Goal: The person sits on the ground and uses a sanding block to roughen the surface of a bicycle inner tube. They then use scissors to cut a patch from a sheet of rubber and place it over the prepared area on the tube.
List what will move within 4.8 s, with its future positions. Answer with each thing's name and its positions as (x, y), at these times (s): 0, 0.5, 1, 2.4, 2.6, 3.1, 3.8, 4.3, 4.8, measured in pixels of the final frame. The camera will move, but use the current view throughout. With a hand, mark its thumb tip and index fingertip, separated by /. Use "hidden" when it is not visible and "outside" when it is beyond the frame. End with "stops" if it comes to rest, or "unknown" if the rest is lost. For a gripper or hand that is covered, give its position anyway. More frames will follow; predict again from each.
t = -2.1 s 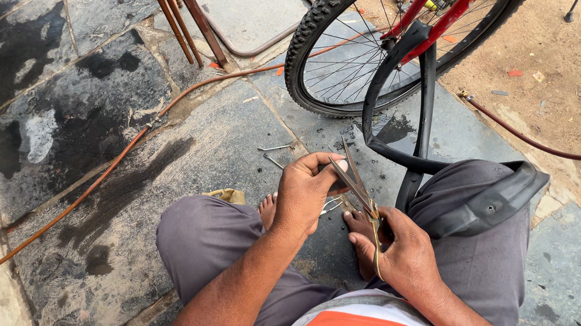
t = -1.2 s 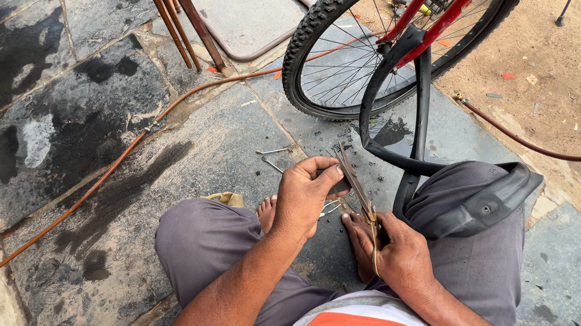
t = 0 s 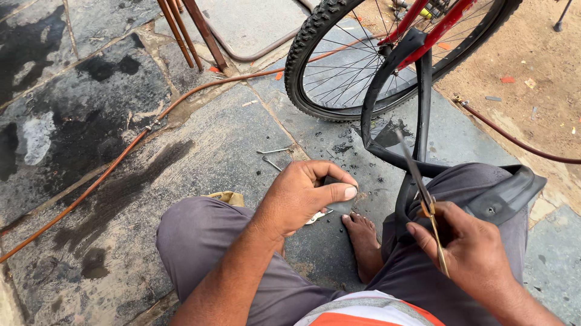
metal scissors with brass handles: (427, 205) (389, 212) (401, 208) (383, 204) (391, 212) (435, 188) (379, 201) (376, 198) (423, 187)
small black rubber patch: (339, 196) (341, 202) (341, 195) (349, 194) (341, 198) (334, 166) (340, 181) stops
left hand: (353, 192)/(353, 187) (350, 192)/(351, 188) (354, 195)/(356, 191) (354, 180)/(360, 177) (356, 199)/(360, 193) (347, 170)/(343, 163) (340, 165)/(346, 164) (346, 176)/(349, 171) (353, 184)/(357, 176)
right hand: (409, 231)/(425, 211) (382, 241)/(399, 211) (394, 231)/(410, 208) (369, 226)/(391, 210) (392, 224)/(409, 205) (411, 220)/(427, 201) (368, 231)/(388, 207) (361, 222)/(383, 204) (420, 212)/(431, 188)

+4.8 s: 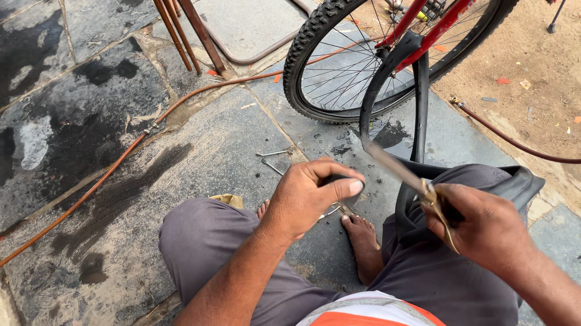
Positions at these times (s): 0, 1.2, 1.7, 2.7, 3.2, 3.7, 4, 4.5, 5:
metal scissors with brass handles: (425, 190) (386, 204) (431, 183) (555, 205) (489, 267) (479, 289) (481, 286) hidden hidden
small black rubber patch: (346, 188) (348, 193) (346, 187) (402, 206) (459, 212) (439, 215) (439, 218) (452, 212) (448, 209)
left hand: (356, 187)/(359, 180) (354, 182)/(358, 177) (358, 185)/(362, 180) (399, 203)/(403, 202) (459, 209)/(447, 206) (443, 213)/(433, 212) (442, 215)/(429, 209) (451, 211)/(438, 208) (448, 212)/(422, 203)
right hand: (422, 215)/(433, 191) (377, 223)/(393, 208) (420, 211)/(434, 191) (517, 226)/(545, 222) (470, 271)/(483, 282) (466, 308)/(487, 302) (486, 285)/(486, 284) (497, 222)/(508, 208) (473, 236)/(466, 206)

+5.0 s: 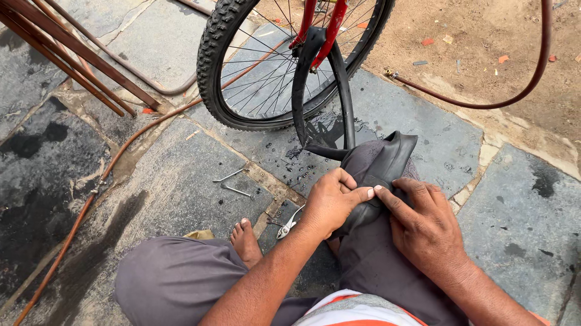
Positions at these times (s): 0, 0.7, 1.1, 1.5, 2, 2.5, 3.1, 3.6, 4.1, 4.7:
left hand: (373, 193)/(352, 190) (372, 195)/(367, 198) (375, 196)/(371, 198) (373, 197)/(373, 197) (372, 196)/(372, 193) (375, 194)/(375, 193) stops
right hand: (395, 212)/(379, 187) (400, 207)/(380, 189) (402, 209)/(381, 189) (393, 201)/(395, 184) (400, 195)/(404, 176) (388, 202)/(395, 178) (390, 196)/(395, 177) (380, 214)/(384, 204) (377, 207)/(386, 181) (384, 200)/(389, 186)

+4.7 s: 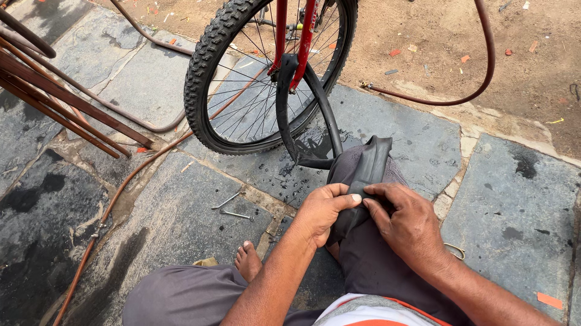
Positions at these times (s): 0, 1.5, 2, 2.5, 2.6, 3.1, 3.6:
small black rubber patch: (360, 192) (362, 191) (361, 222) (365, 230) (365, 230) (368, 209) (357, 208)
left hand: (358, 197)/(360, 195) (363, 198)/(364, 196) (359, 216)/(354, 215) (359, 222)/(359, 228) (362, 220)/(362, 224) (359, 211)/(358, 214) (351, 203)/(356, 207)
right hand: (366, 203)/(369, 190) (369, 199)/(372, 193) (366, 218)/(369, 219) (367, 223)/(371, 217) (367, 222)/(371, 214) (366, 216)/(366, 212) (363, 219)/(362, 206)

